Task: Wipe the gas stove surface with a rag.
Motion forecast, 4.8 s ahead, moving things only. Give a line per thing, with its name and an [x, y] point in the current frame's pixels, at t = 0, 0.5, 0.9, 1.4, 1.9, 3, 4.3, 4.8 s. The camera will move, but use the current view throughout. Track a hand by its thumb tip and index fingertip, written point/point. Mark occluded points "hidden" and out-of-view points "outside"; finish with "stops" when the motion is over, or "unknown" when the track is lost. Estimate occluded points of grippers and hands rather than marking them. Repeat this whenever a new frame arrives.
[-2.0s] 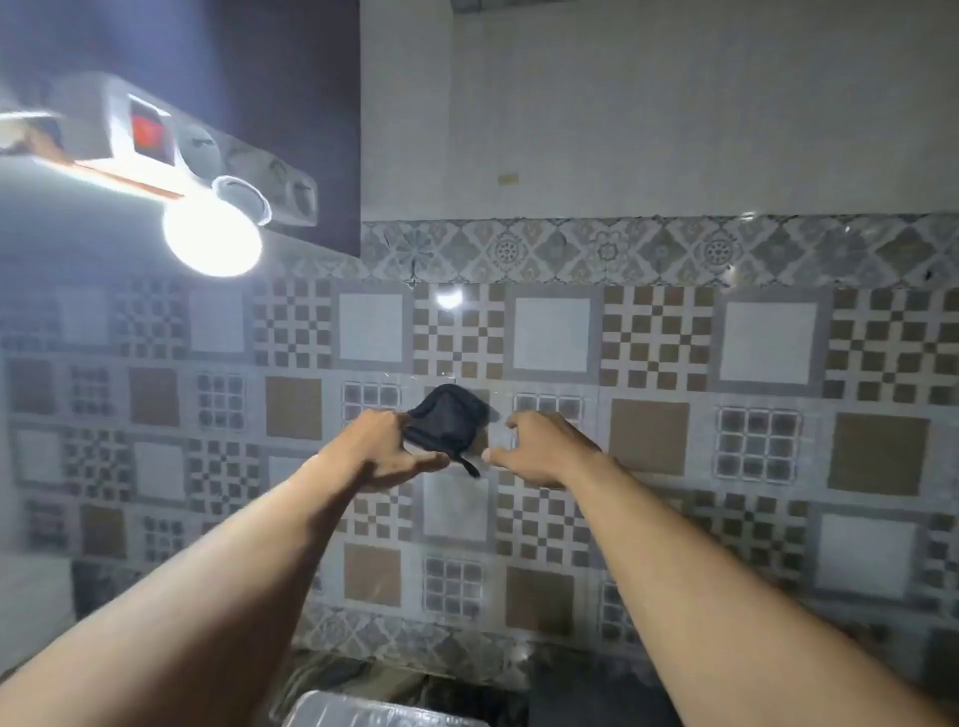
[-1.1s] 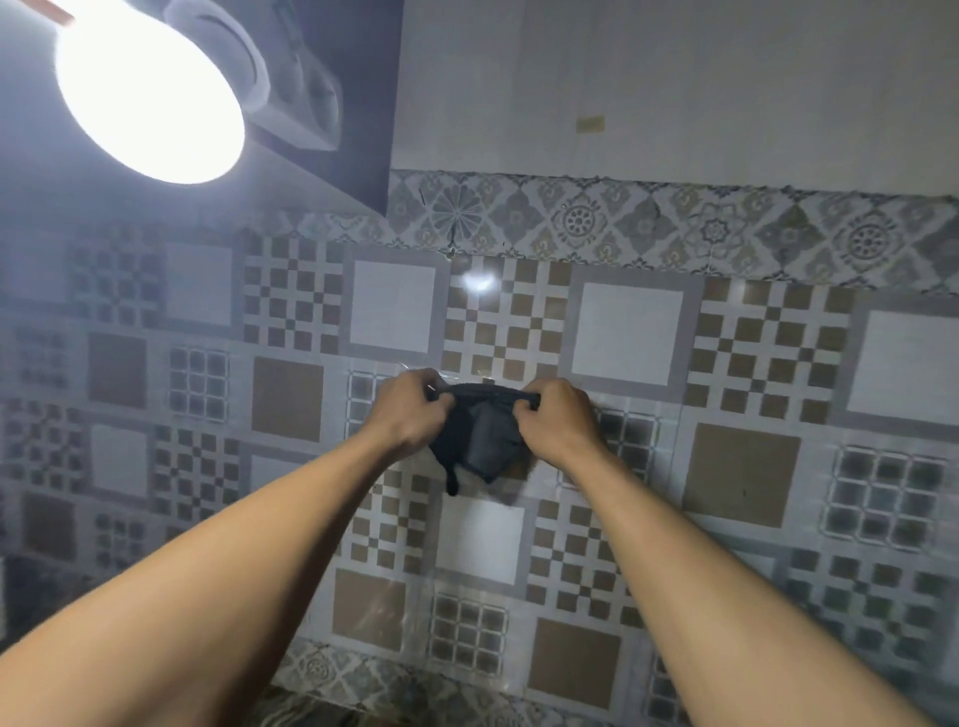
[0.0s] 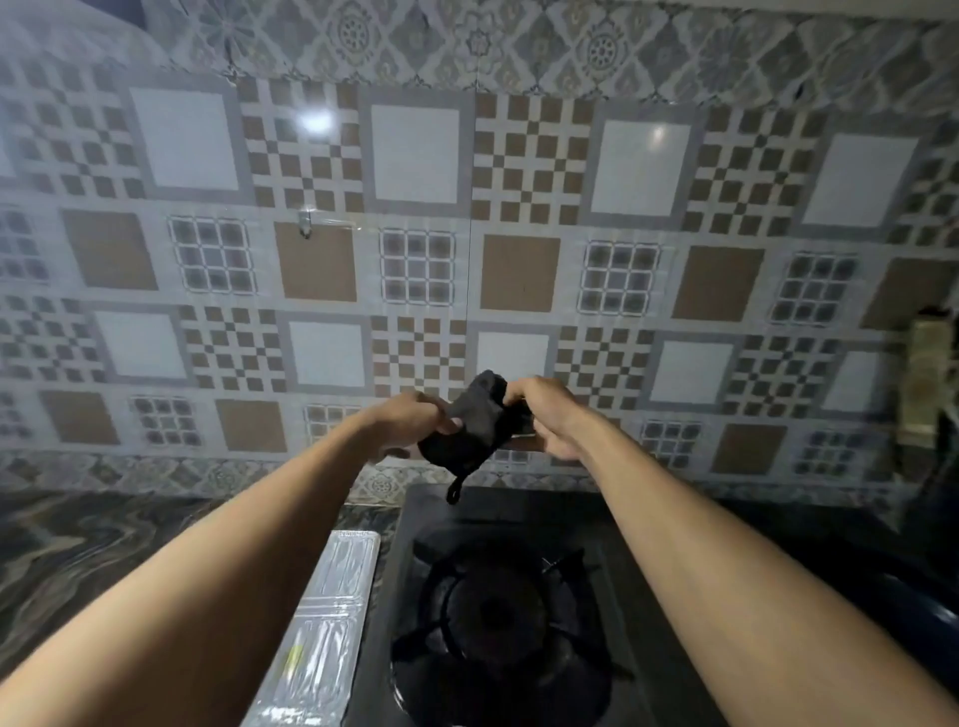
black rag with red patch: [477, 426] [482, 450] [488, 500] [423, 501] [490, 501] [614, 505] [727, 572] [644, 589]
left hand: [457, 427]/[459, 427] [476, 516]/[446, 474] [479, 571]/[447, 515] [467, 565]/[438, 513] [474, 570]/[442, 515] [579, 541]/[534, 487] [569, 551]/[544, 500] [568, 550]/[545, 505]
right hand: [502, 403]/[503, 405] [499, 440]/[495, 432] [495, 490]/[464, 476] [419, 500]/[396, 481] [487, 499]/[464, 482] [609, 512]/[595, 495] [725, 582]/[725, 552] [645, 604]/[633, 568]

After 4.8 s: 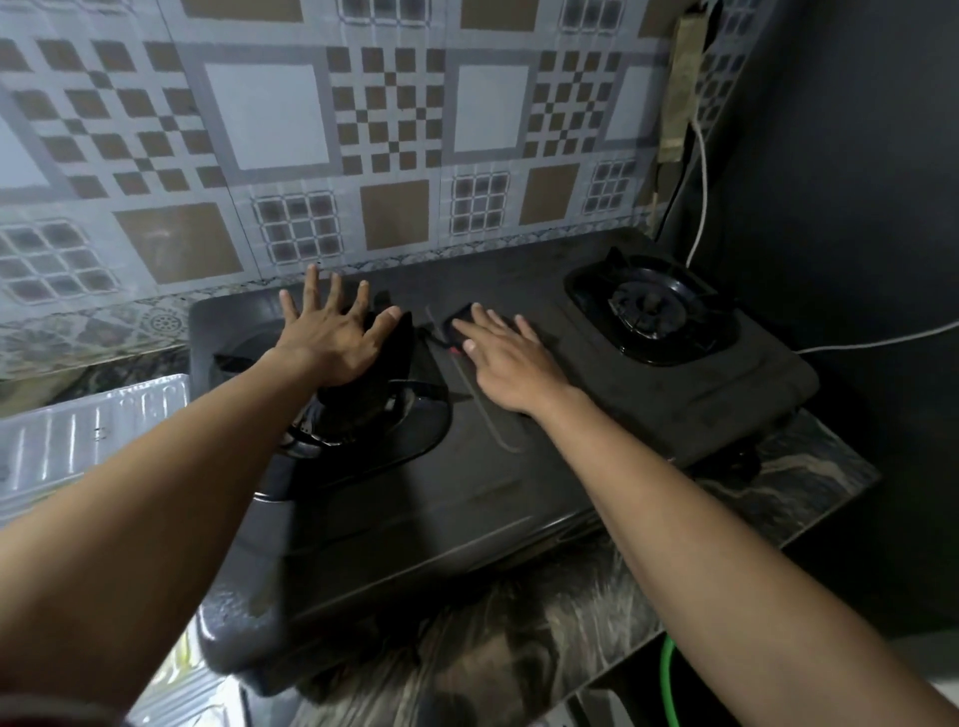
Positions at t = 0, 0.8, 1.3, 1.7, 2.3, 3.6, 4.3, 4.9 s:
black rag with red patch: [470, 328] [561, 340] [561, 376] [484, 484] [630, 399] [771, 334] [782, 338] [692, 257]
left hand: [394, 314]/[364, 281] [441, 345]/[417, 307] [441, 346]/[424, 308] [436, 347]/[418, 309] [455, 347]/[431, 303] [614, 371]/[574, 316] [617, 369]/[556, 316] [617, 359]/[567, 303]
right hand: [472, 339]/[459, 315] [560, 352]/[556, 325] [567, 389]/[560, 356] [492, 502]/[464, 460] [634, 412]/[626, 378] [773, 342]/[774, 323] [788, 345]/[790, 328] [688, 254]/[671, 249]

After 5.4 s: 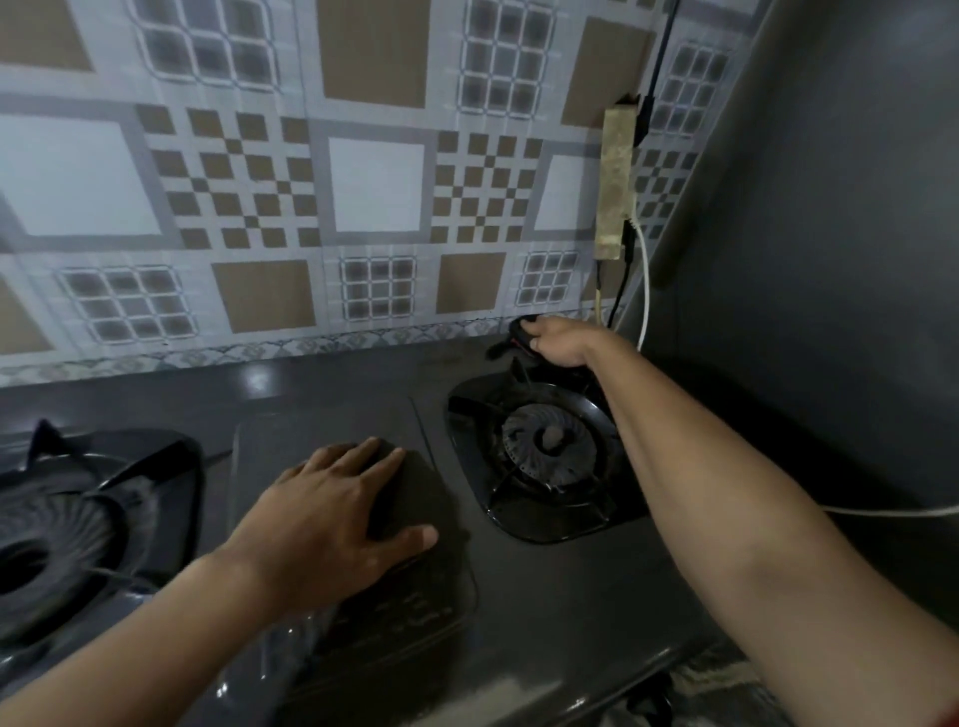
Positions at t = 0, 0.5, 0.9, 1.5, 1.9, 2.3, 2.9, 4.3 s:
black rag with red patch: [527, 339] [451, 344] [408, 343] [370, 437] [334, 637] outside outside hidden
left hand: [434, 529]/[407, 430] [345, 525]/[321, 437] [340, 527]/[316, 438] [255, 533]/[252, 458] outside outside outside/[4, 577] outside
right hand: [529, 341]/[524, 321] [465, 346]/[444, 326] [409, 356]/[415, 324] [390, 461]/[380, 428] [325, 661]/[356, 585] outside/[137, 676] outside unknown

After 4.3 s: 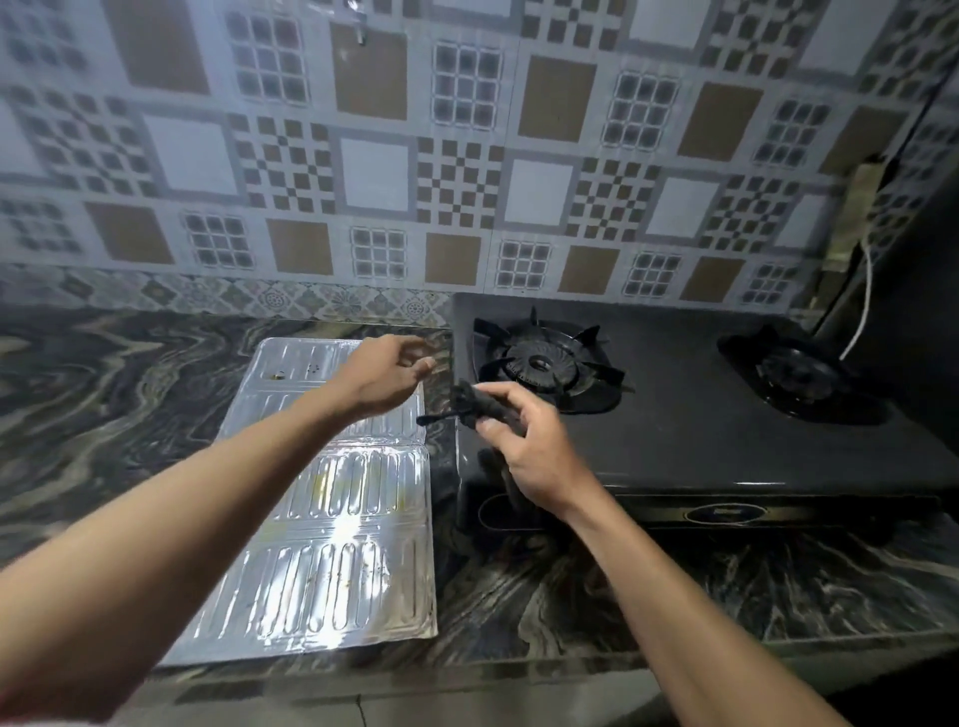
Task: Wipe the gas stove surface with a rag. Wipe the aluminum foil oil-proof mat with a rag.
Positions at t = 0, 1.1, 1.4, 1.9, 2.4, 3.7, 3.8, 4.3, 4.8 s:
black rag with red patch: [491, 415] [406, 326] [424, 311] [392, 321] [310, 289] [320, 367] [328, 365] [334, 363] [319, 358]
left hand: [438, 359]/[438, 354] [358, 268]/[380, 284] [437, 317]/[354, 216] [385, 275]/[376, 256] [302, 239]/[292, 228] [286, 338]/[285, 325] [273, 356]/[276, 326] [246, 393]/[264, 338] [246, 394]/[264, 338]
right hand: [480, 422]/[466, 399] [425, 359]/[429, 328] [460, 280]/[440, 274] [414, 293]/[414, 315] [344, 276]/[339, 274] [329, 343]/[342, 330] [297, 350]/[316, 340] [304, 357]/[308, 344] [295, 349]/[293, 341]

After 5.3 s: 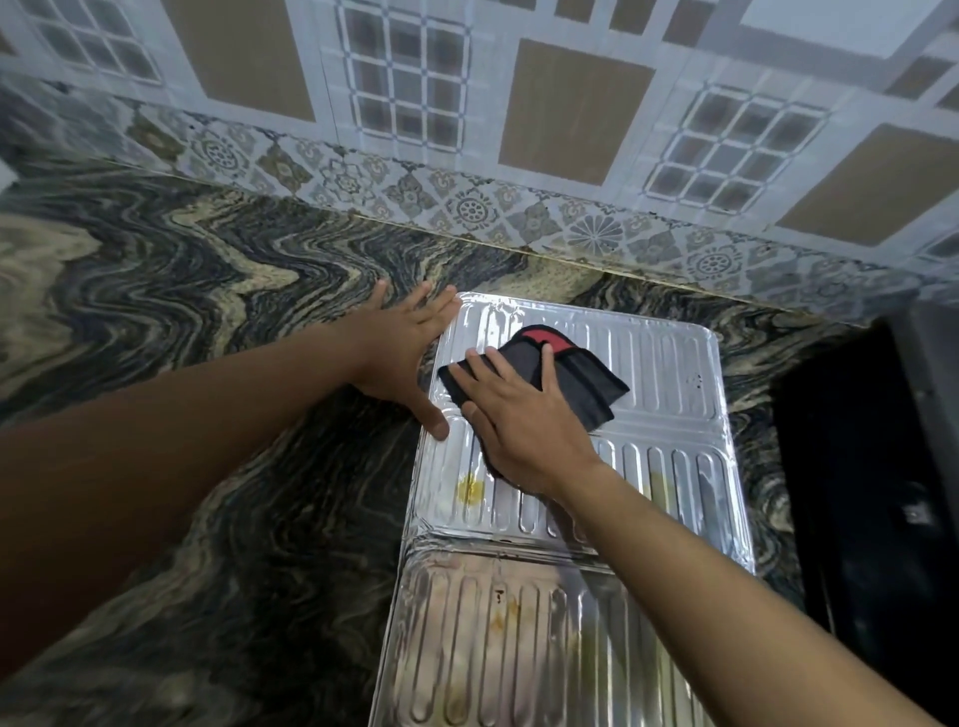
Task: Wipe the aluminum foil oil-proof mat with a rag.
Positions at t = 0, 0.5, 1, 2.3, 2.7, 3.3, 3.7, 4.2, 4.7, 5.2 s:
black rag with red patch: [536, 381] [557, 353] [568, 352] [672, 467] [667, 466] [490, 463] [564, 494] [600, 474] [675, 516] [684, 575]
left hand: [450, 433]/[459, 296] [450, 437]/[460, 293] [457, 443]/[467, 303] [468, 446]/[466, 320] [410, 568]/[440, 368] [403, 565]/[433, 374] [407, 576]/[435, 377] [461, 549]/[459, 413] [458, 546]/[455, 413] [467, 550]/[466, 422]
right hand: [468, 399]/[456, 358] [501, 339]/[504, 309] [531, 344]/[541, 304] [630, 455]/[657, 411] [624, 454]/[653, 412] [453, 481]/[442, 428] [529, 515]/[516, 458] [575, 479]/[561, 427] [659, 503]/[642, 453] [660, 582]/[653, 524]

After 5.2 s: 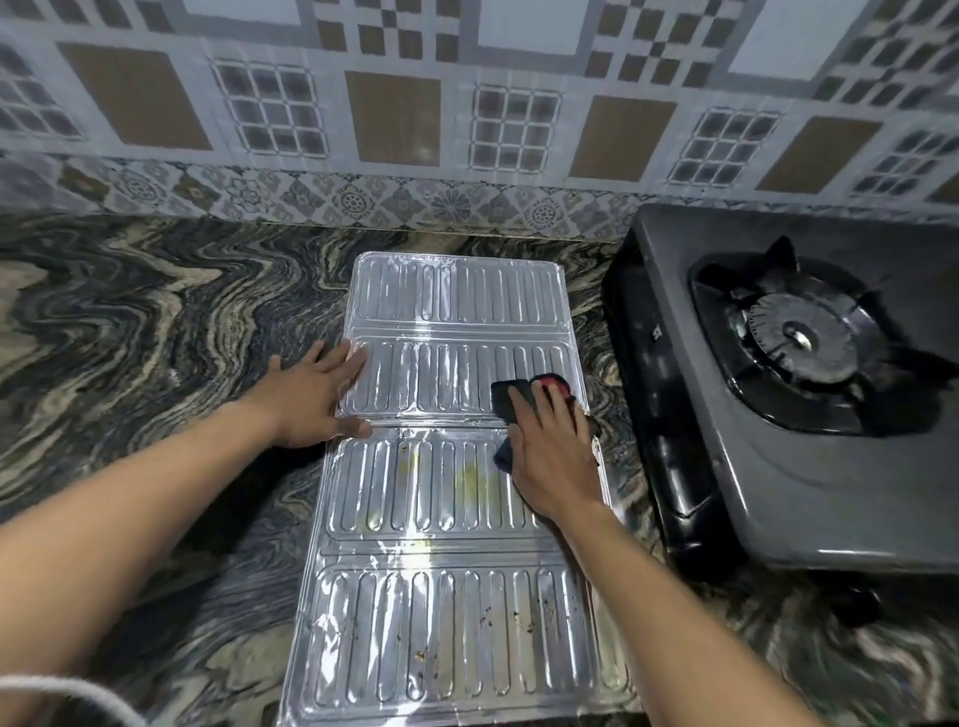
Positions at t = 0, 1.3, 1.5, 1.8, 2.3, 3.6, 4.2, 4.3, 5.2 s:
black rag with red patch: [539, 421] [414, 450] [410, 475] [535, 484] [559, 498] [533, 566] [502, 602] [432, 579] [569, 639]
left hand: [375, 429]/[365, 347] [323, 518]/[362, 390] [323, 519]/[362, 391] [325, 519]/[364, 390] [314, 574]/[350, 440] [304, 656]/[344, 471] [301, 666]/[340, 472] [297, 668]/[338, 474] [308, 668]/[342, 475]
right hand: [519, 426]/[517, 396] [367, 472]/[368, 425] [379, 492]/[373, 446] [505, 485]/[509, 441] [523, 489]/[535, 447] [495, 571]/[500, 514] [456, 599]/[474, 540] [384, 596]/[393, 536] [545, 622]/[535, 560]

